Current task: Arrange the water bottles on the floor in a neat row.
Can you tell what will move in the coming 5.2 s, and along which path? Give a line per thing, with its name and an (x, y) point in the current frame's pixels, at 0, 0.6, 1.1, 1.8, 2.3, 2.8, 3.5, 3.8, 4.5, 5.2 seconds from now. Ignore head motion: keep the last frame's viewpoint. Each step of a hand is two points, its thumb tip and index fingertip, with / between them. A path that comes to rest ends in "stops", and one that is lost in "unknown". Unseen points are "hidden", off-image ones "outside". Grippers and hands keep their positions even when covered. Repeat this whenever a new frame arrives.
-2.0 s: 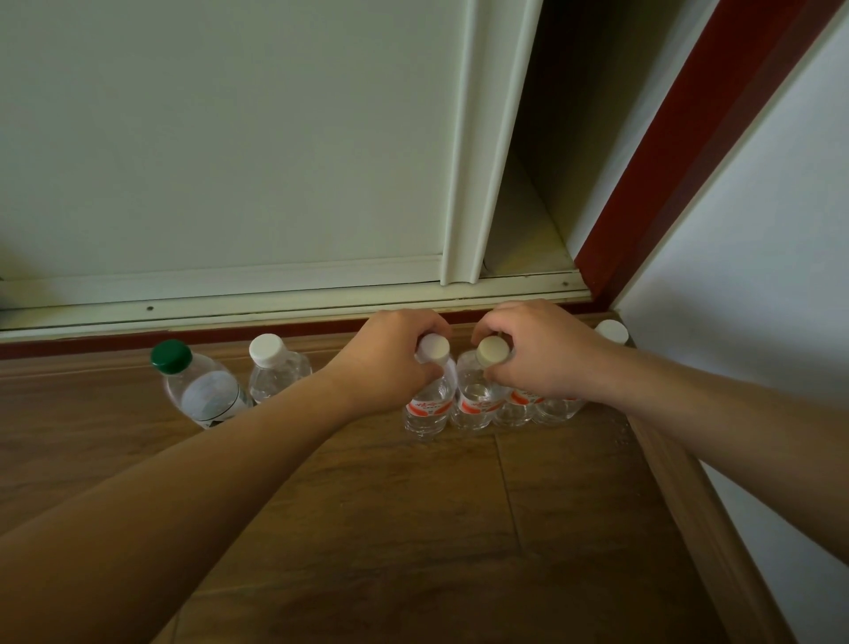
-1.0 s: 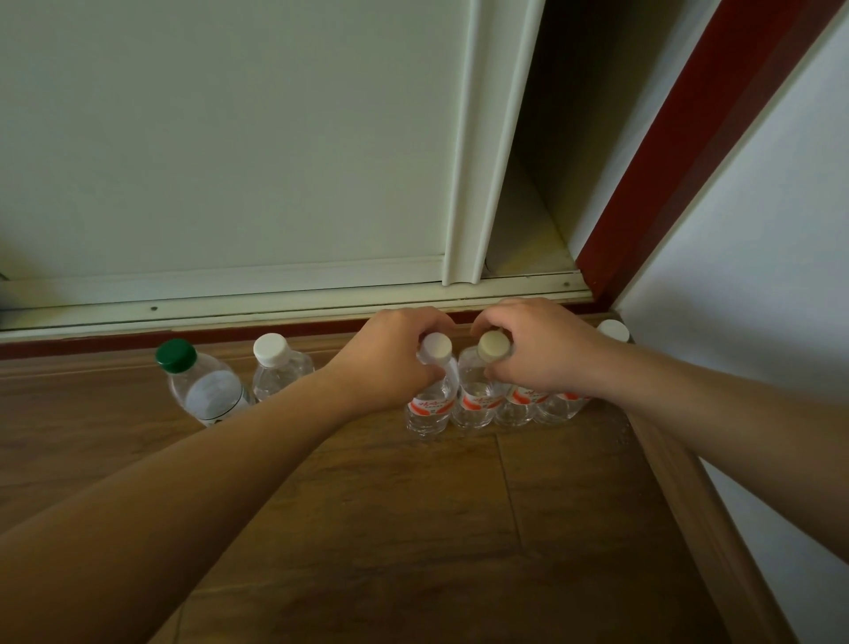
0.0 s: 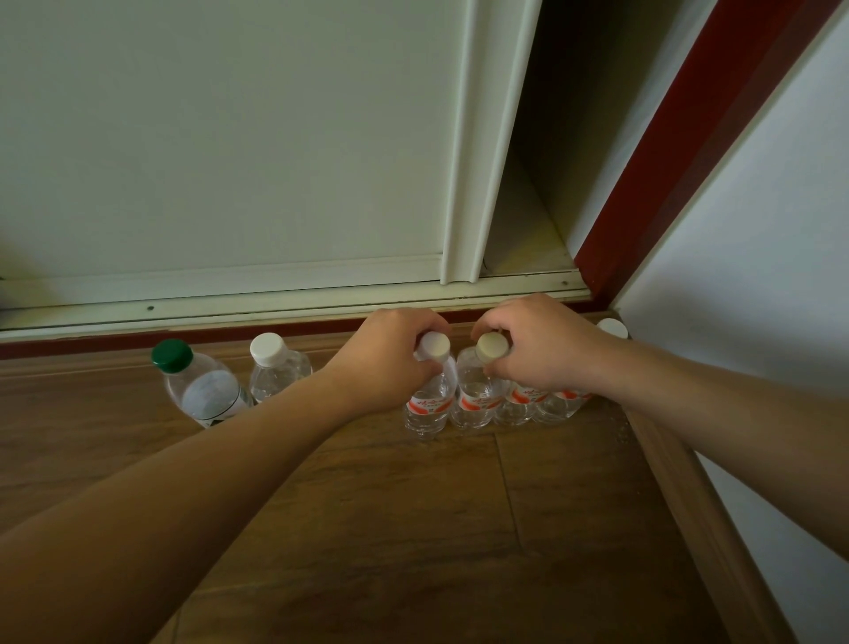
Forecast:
green-capped water bottle: (204, 389) (204, 389) (204, 389) (204, 389) (204, 389) (187, 397) (221, 400) (251, 400) (290, 402) (296, 398)
white-capped water bottle with red label: (279, 372) (279, 372) (279, 372) (279, 372) (279, 372) (244, 391) (267, 388) (298, 388) (331, 395) (339, 388)
left hand: (441, 360)/(454, 332) (442, 360)/(454, 331) (441, 363)/(453, 326) (366, 353)/(370, 291) (179, 354)/(199, 292) (179, 375)/(197, 332) (218, 373)/(234, 339) (245, 371)/(262, 339) (286, 373)/(304, 339) (298, 372)/(308, 331)
right hand: (480, 365)/(464, 338) (481, 367)/(464, 337) (483, 367)/(464, 333) (405, 348)/(388, 297) (236, 356)/(218, 306) (248, 374)/(238, 344) (272, 371)/(271, 341) (308, 365)/(290, 346) (369, 352)/(325, 369) (327, 369)/(337, 338)

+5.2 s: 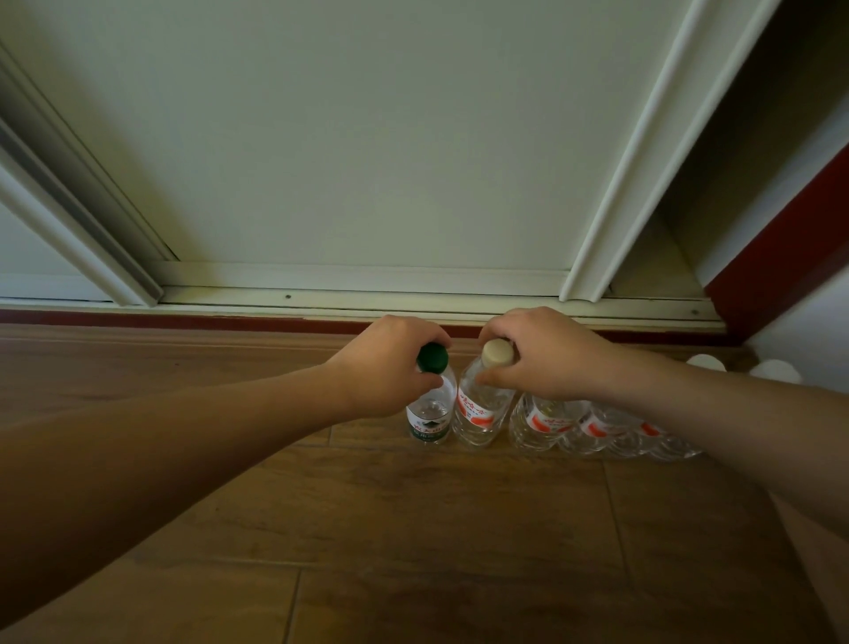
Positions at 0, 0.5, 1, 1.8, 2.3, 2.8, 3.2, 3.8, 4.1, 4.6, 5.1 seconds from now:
green-capped water bottle: (431, 398) (433, 403) (442, 404) (448, 404) stops
white-capped water bottle with red label: (484, 396) (495, 405) (498, 404) stops
left hand: (443, 375)/(452, 336) (443, 377)/(450, 340) (452, 379)/(458, 340) (457, 374)/(465, 338) (463, 374)/(471, 339) (465, 375)/(474, 337) (464, 375)/(474, 337) (461, 380)/(476, 335) (461, 382)/(477, 332) (462, 384)/(474, 332) (462, 378)/(469, 344)
right hand: (471, 375)/(476, 346) (490, 379)/(476, 356) (493, 376)/(477, 354) (502, 373)/(483, 350) (502, 369)/(482, 348) (502, 370)/(482, 344) (501, 370)/(480, 341) (503, 371)/(484, 342) (498, 371)/(478, 335) (497, 366)/(479, 328) (502, 373)/(488, 349)

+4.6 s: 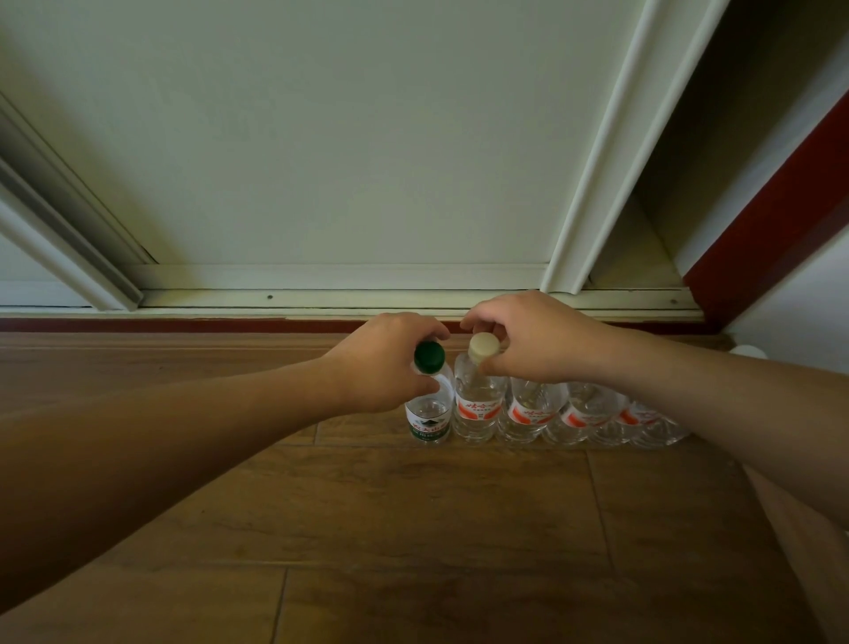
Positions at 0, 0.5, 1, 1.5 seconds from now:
right hand: (474, 359)/(456, 322) (479, 366)/(465, 343) (477, 369)/(464, 344) (480, 362)/(460, 339)

